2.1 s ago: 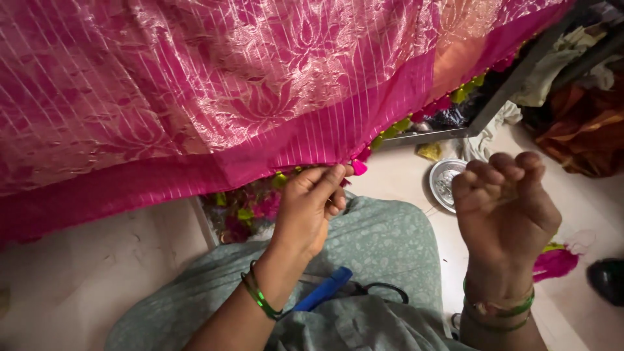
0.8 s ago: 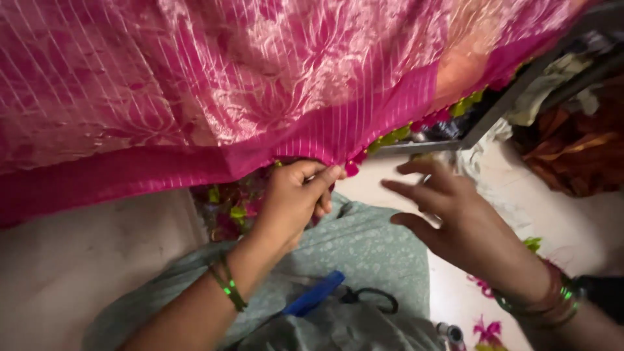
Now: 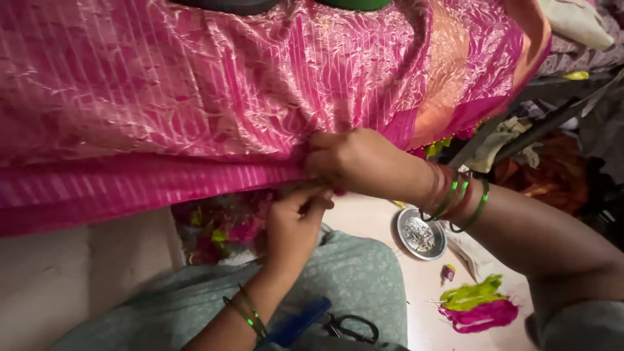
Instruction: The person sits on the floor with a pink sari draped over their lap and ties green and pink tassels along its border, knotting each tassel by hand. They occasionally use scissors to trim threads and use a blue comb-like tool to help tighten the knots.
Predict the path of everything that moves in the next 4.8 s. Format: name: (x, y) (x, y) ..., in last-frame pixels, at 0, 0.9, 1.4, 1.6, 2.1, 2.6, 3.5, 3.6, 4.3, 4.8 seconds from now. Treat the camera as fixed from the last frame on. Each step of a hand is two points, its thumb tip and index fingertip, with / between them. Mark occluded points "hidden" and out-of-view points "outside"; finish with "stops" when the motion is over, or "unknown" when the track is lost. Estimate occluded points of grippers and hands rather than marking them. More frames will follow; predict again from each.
pink sari: (263, 102) (289, 119) (285, 117) (289, 117) (282, 115) (272, 113) (290, 110) (293, 114) (296, 119) (298, 118)
pink thread tassel: hidden (326, 236) (322, 238) (323, 235) hidden hidden hidden hidden (346, 212) (347, 220)
left hand: (328, 194)/(329, 193) (338, 209)/(340, 210) (334, 208)/(335, 206) (334, 207)/(334, 206) (327, 207)/(327, 205) (329, 205)/(323, 200) (331, 205)/(331, 197) (338, 206)/(336, 200) (351, 216)/(344, 214) (347, 206)/(340, 206)
right hand: (327, 188)/(318, 174) (361, 212)/(359, 199) (376, 225)/(376, 211) (359, 216)/(361, 197) (362, 217)/(344, 211) (326, 189)/(323, 179) (336, 186)/(326, 181) (343, 190)/(334, 181) (356, 201)/(353, 205) (354, 200)/(354, 204)

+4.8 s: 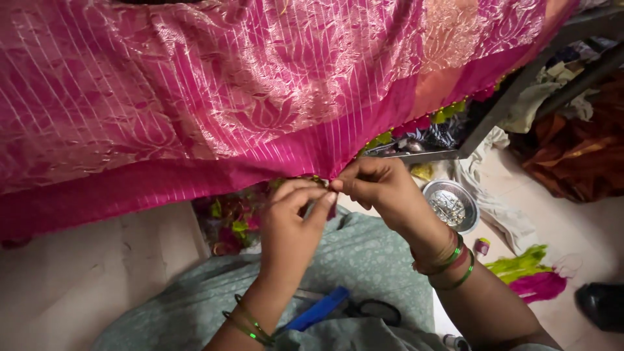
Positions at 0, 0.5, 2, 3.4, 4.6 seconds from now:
pink thread tassel: (331, 208) (328, 209) hidden (331, 213) (339, 193)
gold tying thread: hidden (320, 180) (338, 187) hidden (336, 186)
left hand: (329, 193)/(322, 193) (322, 189)/(316, 190) (335, 197)/(332, 193) (326, 201)/(323, 197) (344, 210)/(339, 201)
right hand: (339, 184)/(340, 189) (338, 185)/(340, 190) (344, 189)/(348, 183) (342, 202)/(333, 181) (349, 195)/(347, 194)

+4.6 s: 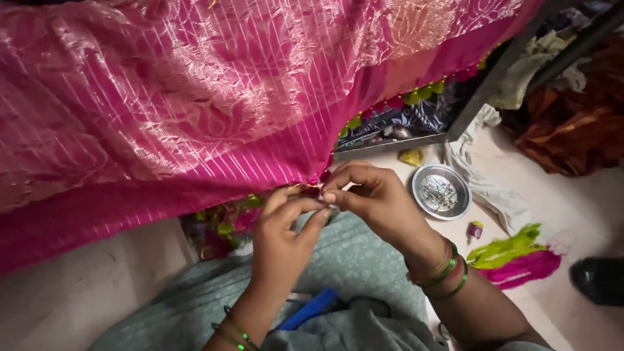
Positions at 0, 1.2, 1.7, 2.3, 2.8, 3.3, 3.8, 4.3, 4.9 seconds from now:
pink sari: (234, 99) (221, 107) (222, 109) (222, 109) (220, 111) (217, 107) (225, 101) (216, 108) (216, 108)
pink thread tassel: (318, 196) (304, 210) (306, 201) (302, 209) (299, 216) (299, 215) (307, 216) (309, 205) (304, 190)
left hand: (324, 212)/(318, 204) (294, 189)/(286, 190) (285, 209)/(286, 197) (315, 199)/(317, 188) (291, 194)/(291, 192) (298, 198)/(293, 195) (296, 190)/(289, 193) (288, 184)/(283, 187) (306, 207)/(304, 203)
right hand: (328, 197)/(326, 196) (338, 190)/(325, 182) (340, 191)/(328, 181) (339, 192)/(332, 186) (304, 193)/(299, 178) (317, 193)/(310, 183) (337, 180)/(340, 177) (331, 189)/(337, 189) (335, 167)/(321, 161)

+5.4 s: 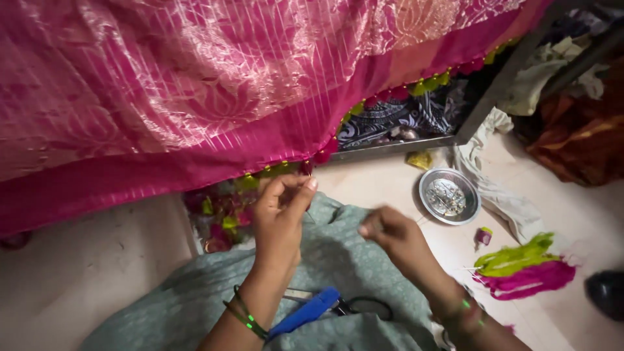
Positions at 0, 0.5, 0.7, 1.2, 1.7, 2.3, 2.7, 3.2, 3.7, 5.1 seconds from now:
pink thread tassel: (306, 171) (307, 165) (309, 172) (314, 168) (307, 167) (299, 167) (302, 177) (302, 174) (301, 188) (302, 178)
gold tying thread: (310, 173) (303, 165) (305, 165) (307, 168) (302, 166) (297, 171) hidden hidden hidden hidden
black-handled scissors: (339, 305) (339, 305) (338, 323) (426, 327) (353, 290) (372, 265) (381, 249) (356, 275) (347, 269) (371, 244)
left hand: (312, 184)/(307, 183) (298, 175)/(294, 175) (302, 179)/(299, 179) (301, 180)/(298, 177) (293, 178)/(291, 177) (291, 184)/(290, 182) (271, 182)/(269, 181) (311, 154)/(310, 148) (307, 161)/(306, 158) (298, 160)/(295, 153)
right hand: (363, 233)/(366, 233) (400, 345)/(389, 323) (387, 338)/(366, 318) (447, 314)/(440, 316) (409, 291)/(407, 284) (404, 281)/(415, 274) (408, 273)/(419, 269) (399, 287)/(398, 284) (383, 285)/(390, 282) (406, 275)/(415, 269)

